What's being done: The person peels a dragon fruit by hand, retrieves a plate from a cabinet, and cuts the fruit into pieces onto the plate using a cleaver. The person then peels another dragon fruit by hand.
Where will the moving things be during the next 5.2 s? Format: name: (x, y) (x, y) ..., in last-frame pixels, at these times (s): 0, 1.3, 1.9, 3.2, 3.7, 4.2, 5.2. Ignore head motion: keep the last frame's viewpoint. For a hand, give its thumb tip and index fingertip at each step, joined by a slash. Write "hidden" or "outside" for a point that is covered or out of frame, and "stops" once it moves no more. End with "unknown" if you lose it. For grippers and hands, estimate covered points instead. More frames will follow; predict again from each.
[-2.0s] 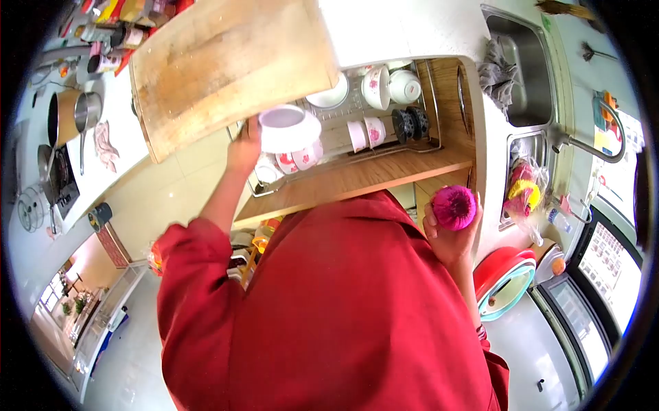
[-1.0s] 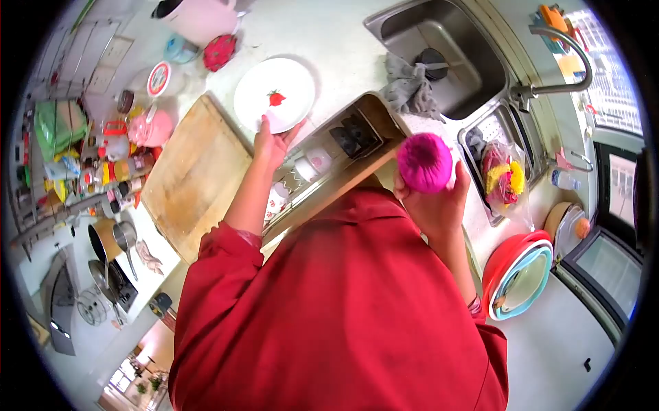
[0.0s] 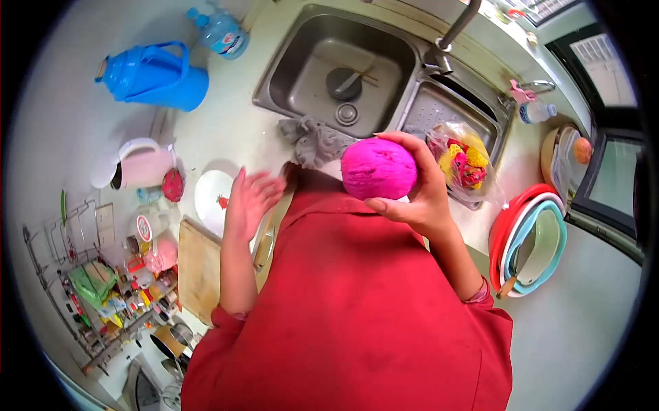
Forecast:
peeled magenta dragon fruit: (378, 170) (327, 112) (227, 196) (330, 172) (279, 183) (211, 207) (195, 221)
cleaver with wooden handle: (523, 254) (523, 254) (523, 254) (523, 257) (556, 246) (234, 191) (229, 200)
left hand: (238, 170)/(268, 175) (314, 83)/(349, 75) (206, 184)/(226, 161) (308, 143)/(346, 130) (256, 163)/(283, 147) (193, 209)/(202, 188) (182, 226)/(183, 205)
right hand: (367, 207)/(382, 136) (554, 250)/(545, 231) (301, 157)/(293, 132) (523, 273)/(523, 277) (542, 286)/(543, 291) (237, 228)/(233, 220) (226, 223)/(223, 216)

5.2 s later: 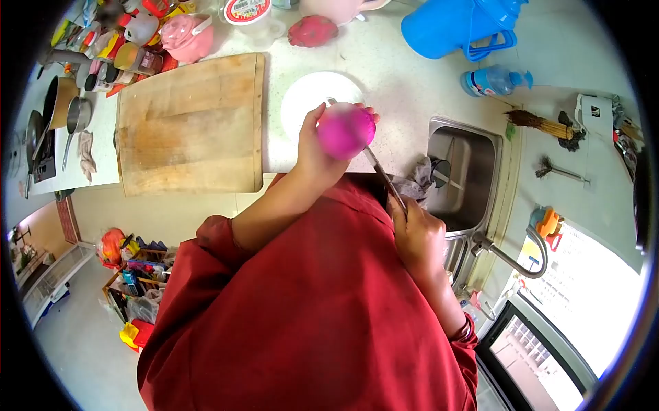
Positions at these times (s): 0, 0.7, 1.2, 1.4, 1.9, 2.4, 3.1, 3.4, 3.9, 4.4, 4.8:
peeled magenta dragon fruit: (345, 130) (336, 130) (335, 125) (333, 123) (332, 120) (335, 113) (326, 113) (322, 113) stops
cleaver with wooden handle: (373, 159) (351, 140) (348, 136) (348, 134) (348, 131) (357, 129) (348, 122) (351, 119) (350, 128) (348, 131) (344, 129)
left hand: (322, 105)/(359, 105) (310, 105)/(348, 102) (306, 101)/(345, 99) (306, 98)/(344, 94) (302, 91)/(343, 84) (302, 87)/(342, 81) (294, 84)/(338, 79) (299, 95)/(324, 91) (303, 95)/(330, 92) stops
right hand: (394, 207)/(399, 199) (382, 196)/(387, 191) (380, 192)/(385, 184) (380, 191)/(384, 183) (378, 189)/(383, 179) (376, 177)/(382, 184) (370, 174)/(374, 176) (375, 177)/(378, 170) (377, 186)/(378, 179) (372, 186)/(376, 184) (368, 181)/(374, 183)

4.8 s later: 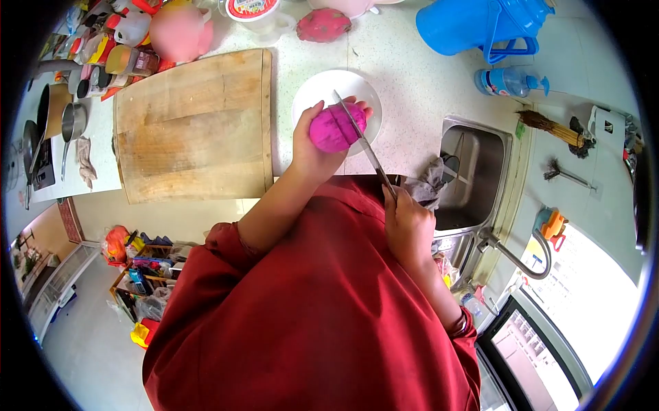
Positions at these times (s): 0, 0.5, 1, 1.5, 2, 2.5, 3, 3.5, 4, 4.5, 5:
cleaver with wooden handle: (360, 135) (367, 135) (353, 145) (352, 148) (357, 147) (386, 146) (369, 147) (370, 144) (368, 139) (364, 137) (363, 136)
left hand: (316, 102)/(351, 99) (312, 99)/(342, 95) (317, 98)/(344, 90) (310, 98)/(353, 93) (308, 100)/(343, 92) (337, 102)/(364, 116) (336, 101)/(362, 114) (333, 100)/(362, 110) (334, 102)/(364, 110) (335, 102)/(363, 110) (335, 93)/(365, 110)
right hand: (388, 194)/(392, 195) (390, 205)/(395, 194) (383, 210)/(387, 204) (380, 205)/(385, 203) (386, 210)/(391, 203) (452, 183)/(454, 170) (434, 171)/(434, 159) (431, 163)/(432, 154) (424, 157)/(431, 154) (420, 153)/(428, 151) (417, 151)/(426, 149)

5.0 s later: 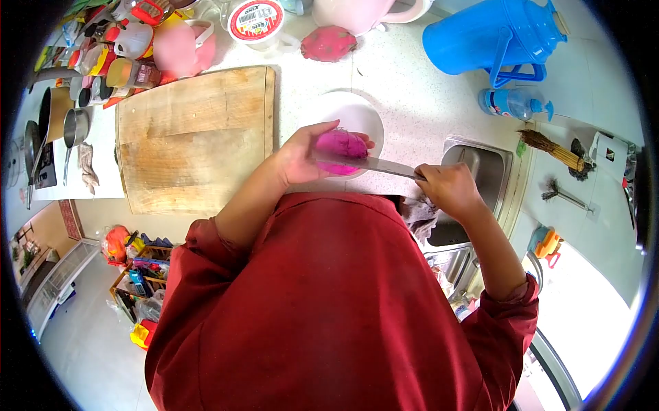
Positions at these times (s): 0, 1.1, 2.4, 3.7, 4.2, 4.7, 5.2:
peeled magenta dragon fruit: (341, 151) (335, 149) (351, 133) (340, 133) (337, 132) (337, 125) (339, 126)
cleaver with wooden handle: (364, 163) (362, 160) (456, 214) (448, 255) (449, 296) (413, 370) (417, 353)
left hand: (338, 121)/(367, 138) (336, 116)/(363, 135) (360, 149)/(366, 113) (328, 147)/(319, 109) (321, 144)/(318, 119) (316, 136)/(314, 115) (316, 133)/(314, 118)
right hand: (416, 181)/(425, 179) (415, 179)/(421, 175) (441, 241)/(433, 256) (432, 276)/(420, 281) (436, 314)/(417, 316) (403, 376)/(392, 366) (408, 362)/(397, 354)

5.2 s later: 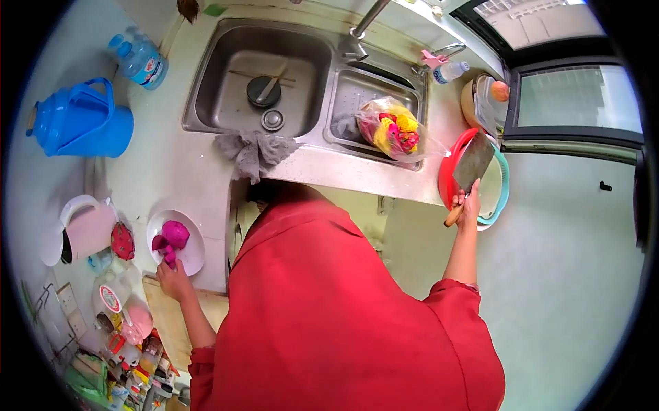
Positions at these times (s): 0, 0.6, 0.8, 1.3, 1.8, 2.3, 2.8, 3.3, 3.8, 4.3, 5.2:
cleaver with wooden handle: (473, 162) (483, 156) (483, 151) (338, 126) (339, 118) (339, 118) (323, 118) (336, 117) (339, 114) (423, 109) (458, 137)
red dragon fruit with green scales: (123, 241) (123, 241) (123, 241) (123, 241) (123, 241) (123, 241) (121, 237) (138, 202) (224, 144) (331, 121) (376, 100)
left hand: (175, 260)/(165, 260) (168, 262)/(161, 256) (168, 262)/(160, 255) (174, 263)/(162, 256) (180, 273)/(166, 269) (168, 275)/(154, 273) (132, 239)/(110, 239) (109, 219)/(131, 189) (184, 160)/(212, 123) (347, 137)/(317, 89) (366, 67)/(370, 77)
right hand: (481, 179)/(464, 190) (494, 173)/(482, 191) (492, 171)/(483, 190) (360, 142)/(363, 164) (357, 124)/(358, 146) (365, 155)/(370, 137) (342, 152)/(352, 133) (359, 143)/(365, 132) (362, 138)/(366, 136) (434, 150)/(435, 148) (456, 154)/(461, 148)

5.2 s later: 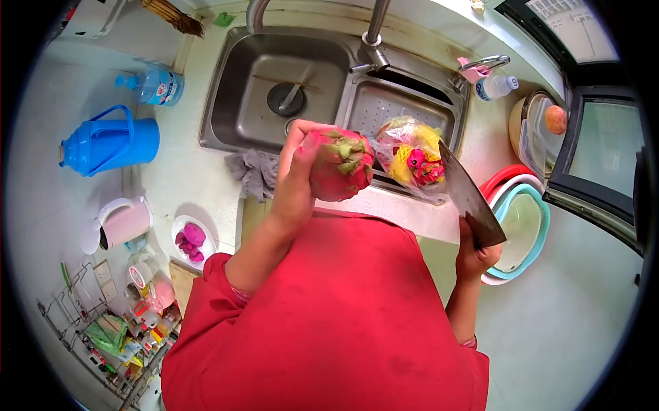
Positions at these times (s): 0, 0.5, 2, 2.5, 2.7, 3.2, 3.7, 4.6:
cleaver with wooden handle: (470, 198) (406, 206) (364, 179) (355, 167) (347, 186) (379, 122) (335, 139) (348, 157)
red dragon fruit with green scales: (336, 164) (353, 153) (323, 162) (315, 165) (314, 167) (265, 170) (250, 194) (276, 177)
left hand: (306, 132)/(332, 131) (366, 172)/(356, 152) (335, 196)/(335, 167) (326, 197)/(322, 146) (325, 206)/(323, 148) (282, 188)/(265, 150) (265, 215)/(249, 177) (292, 198)/(266, 150)
right hand: (460, 220)/(469, 214) (452, 223)/(452, 206) (426, 194)/(422, 179) (400, 189)/(398, 177) (407, 200)/(399, 183) (382, 168)/(387, 156) (345, 172)/(351, 156) (380, 198)/(380, 181)

